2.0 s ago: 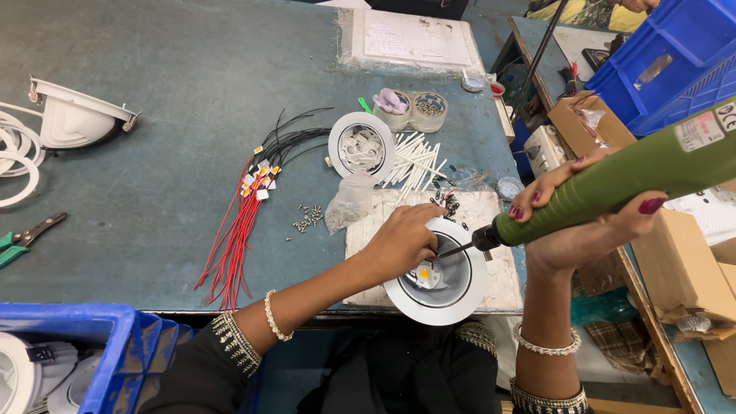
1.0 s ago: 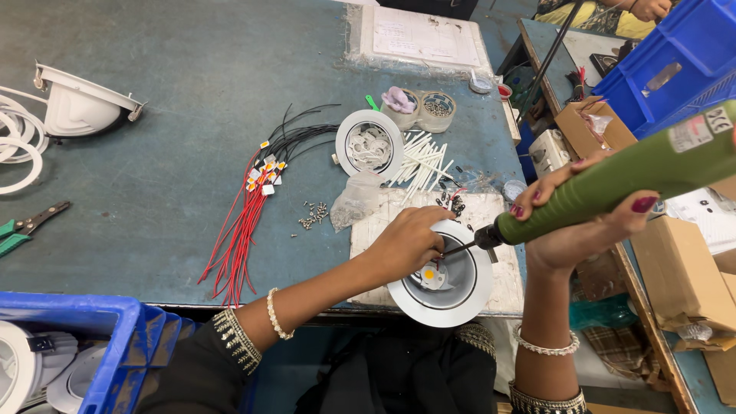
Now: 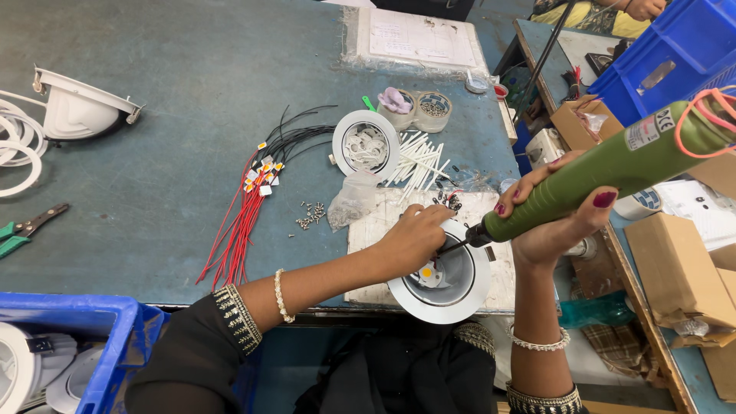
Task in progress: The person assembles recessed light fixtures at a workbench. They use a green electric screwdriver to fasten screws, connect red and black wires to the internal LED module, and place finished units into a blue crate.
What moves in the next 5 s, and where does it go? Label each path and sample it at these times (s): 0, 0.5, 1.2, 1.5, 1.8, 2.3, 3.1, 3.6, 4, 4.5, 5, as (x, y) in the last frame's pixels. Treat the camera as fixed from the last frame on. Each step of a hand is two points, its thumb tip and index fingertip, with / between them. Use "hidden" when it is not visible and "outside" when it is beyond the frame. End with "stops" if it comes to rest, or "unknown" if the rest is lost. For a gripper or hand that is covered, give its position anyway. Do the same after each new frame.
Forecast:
green electric screwdriver: (596, 177) (591, 185) (582, 193) (573, 192) (573, 190) (592, 191) (585, 197) (575, 183) (563, 183) (555, 181) (543, 184)
left hand: (430, 249)/(433, 244) (428, 252)/(432, 244) (430, 252)/(436, 241) (430, 251)/(437, 240) (433, 250)/(435, 243) (428, 246)/(434, 242) (423, 242)/(425, 241) (410, 255)/(415, 250) (415, 257)/(417, 257) stops
right hand: (616, 199)/(554, 174) (612, 207)/(553, 179) (586, 223)/(539, 189) (564, 223)/(528, 189) (577, 214)/(535, 183) (606, 220)/(550, 182) (599, 227)/(544, 189) (582, 215)/(536, 180) (567, 211)/(526, 181) (553, 208)/(517, 179) (535, 215)/(508, 182)

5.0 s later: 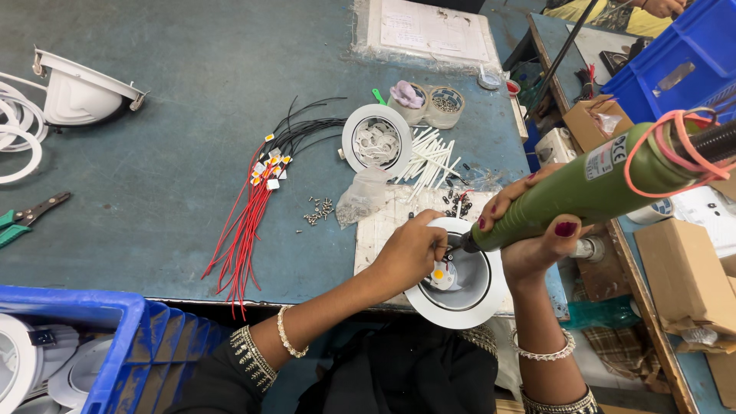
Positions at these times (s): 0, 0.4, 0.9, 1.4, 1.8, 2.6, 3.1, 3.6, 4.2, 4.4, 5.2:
green electric screwdriver: (575, 191) (571, 185) (593, 179) (589, 175) (581, 198) (595, 191) (583, 188) (562, 186) (603, 185) (599, 187) (595, 186)
left hand: (429, 255)/(433, 257) (430, 256)/(431, 258) (427, 257)/(431, 258) (428, 255)/(429, 258) (431, 254)/(432, 257) (427, 254)/(430, 259) (427, 254)/(429, 259) (428, 254)/(431, 259) (425, 253)/(429, 260) (426, 252)/(430, 259) (430, 242)/(439, 212)
right hand: (568, 224)/(534, 186) (567, 219)/(531, 184) (597, 206)/(546, 176) (590, 200)/(547, 176) (518, 192)/(538, 189) (534, 186)/(546, 185) (523, 184)/(536, 183) (501, 185)/(521, 178) (543, 182)/(557, 177) stops

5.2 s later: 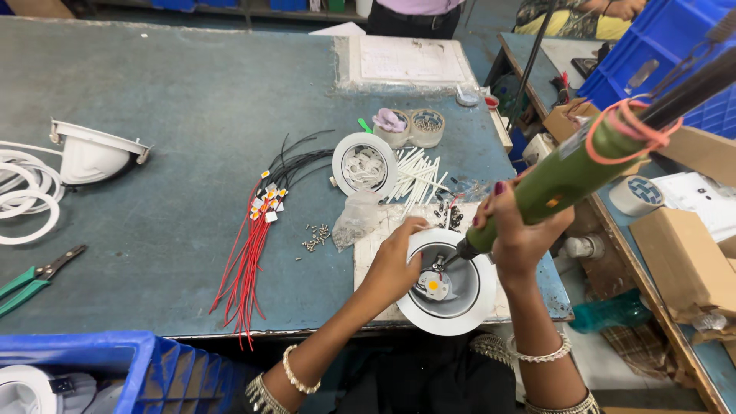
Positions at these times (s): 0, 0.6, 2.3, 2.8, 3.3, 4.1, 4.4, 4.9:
green electric screwdriver: (552, 184) (658, 157) stops
white recessed light housing: (445, 282) (411, 259) (155, 193) stops
white recessed light housing: hidden hidden outside outside outside (445, 261) stops
left hand: (420, 255)/(425, 225) (377, 264)/(385, 256) outside outside outside (411, 251)/(406, 248) (414, 250)/(406, 254) (284, 209)/(263, 198)
right hand: (501, 185)/(518, 179) (664, 250)/(647, 234) unknown

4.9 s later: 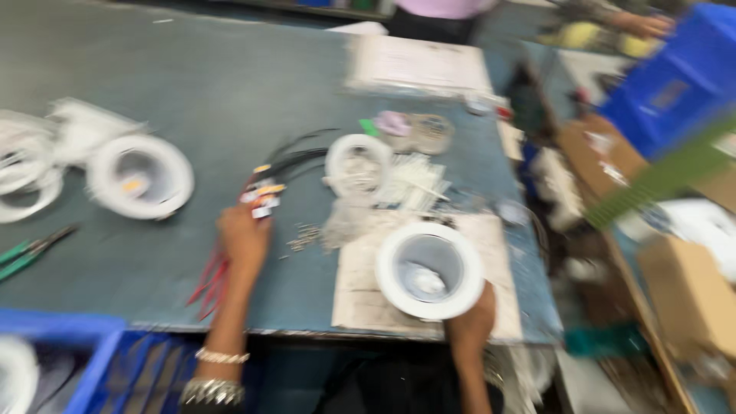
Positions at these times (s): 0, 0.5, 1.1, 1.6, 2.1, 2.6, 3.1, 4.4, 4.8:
LED chip with red and black wires: (258, 207) (324, 283) (395, 364) (441, 351) (472, 351) (474, 347) (476, 348) (495, 308) (493, 305)
thin paste applicator stick: hidden hidden hidden hidden hidden (532, 224) hidden (547, 261) (519, 308)
left hand: (271, 206)/(251, 193) (306, 199)/(298, 198) (395, 350)/(397, 349) (442, 355)/(439, 353) (464, 356)/(464, 353) (467, 352)/(462, 350) (471, 349)/(461, 350) (491, 304)/(491, 312) (487, 302)/(492, 312)
right hand: (447, 286)/(463, 279) (463, 288)/(472, 284) (522, 278)/(524, 274) (533, 217)/(536, 209) (531, 211)/(532, 205) (525, 222)/(524, 213) (538, 216)/(532, 212) (565, 265)/(554, 260) (540, 318)/(529, 313)

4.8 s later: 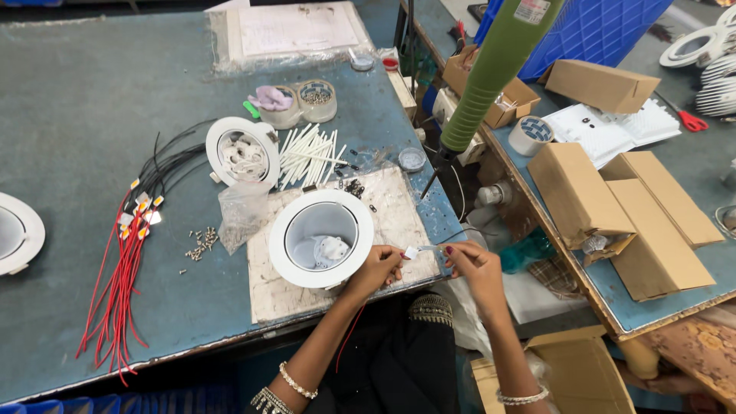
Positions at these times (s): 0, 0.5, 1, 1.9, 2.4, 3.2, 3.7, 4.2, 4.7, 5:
LED chip with red and black wires: (411, 252) (410, 251) (409, 252) (409, 253) (411, 253) (408, 254) (403, 265) (392, 305) (239, 213) (276, 223)
thin paste applicator stick: (432, 247) (424, 259) (417, 263) (423, 263) (430, 257) (453, 208) (410, 150) hidden hidden hidden
left hand: (404, 251)/(412, 259) (404, 252)/(410, 259) (403, 253)/(407, 261) (403, 253)/(410, 261) (406, 254)/(410, 260) (408, 256)/(411, 262) (411, 266)/(415, 266) (399, 315)/(402, 305) (280, 237)/(286, 222) (297, 237)/(298, 234)
right hand: (451, 250)/(443, 248) (431, 271)/(431, 259) (421, 280)/(420, 267) (444, 285)/(438, 269) (444, 264)/(437, 260) (461, 210)/(460, 210) (406, 157)/(404, 147) (452, 315)/(436, 281) (370, 248)/(303, 222) (356, 254)/(322, 235)

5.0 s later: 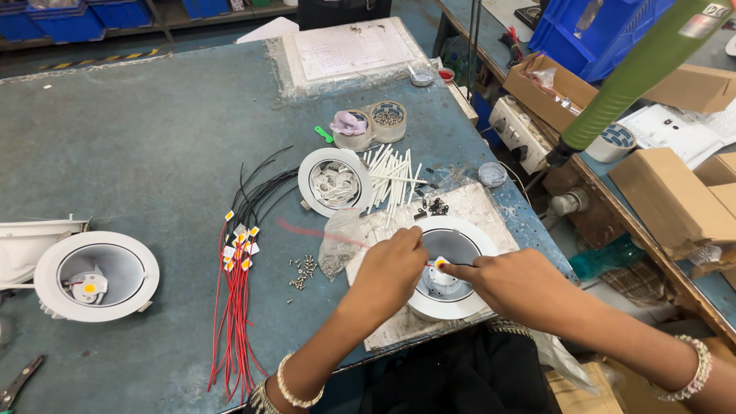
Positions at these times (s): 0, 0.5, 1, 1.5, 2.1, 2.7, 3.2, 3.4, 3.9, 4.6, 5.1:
white recessed light housing: (445, 267) (445, 267) (445, 267) (447, 264) (432, 275) (438, 277) stops
LED chip with red and black wires: (442, 263) (440, 270) (438, 276) (426, 292) stops
small white plastic LED holder: hidden hidden hidden hidden hidden hidden hidden hidden (345, 187) (439, 145) (424, 277)
left hand: (420, 267)/(420, 264) (436, 269)/(433, 274) (404, 277)/(362, 203) (446, 333)/(430, 263) (437, 332)/(406, 264) (393, 308)/(379, 260) (367, 278)/(370, 272) (367, 276)/(371, 274) (370, 277)/(374, 277) stops
right hand: (482, 282)/(440, 263) (475, 280)/(473, 283) (461, 274)/(443, 269) (467, 253)/(459, 222) (446, 253)/(435, 222) (460, 198)/(459, 184) (362, 202)/(352, 184) (350, 203)/(350, 191) (341, 207)/(346, 201) (437, 142)/(431, 141) (443, 282)/(447, 267)

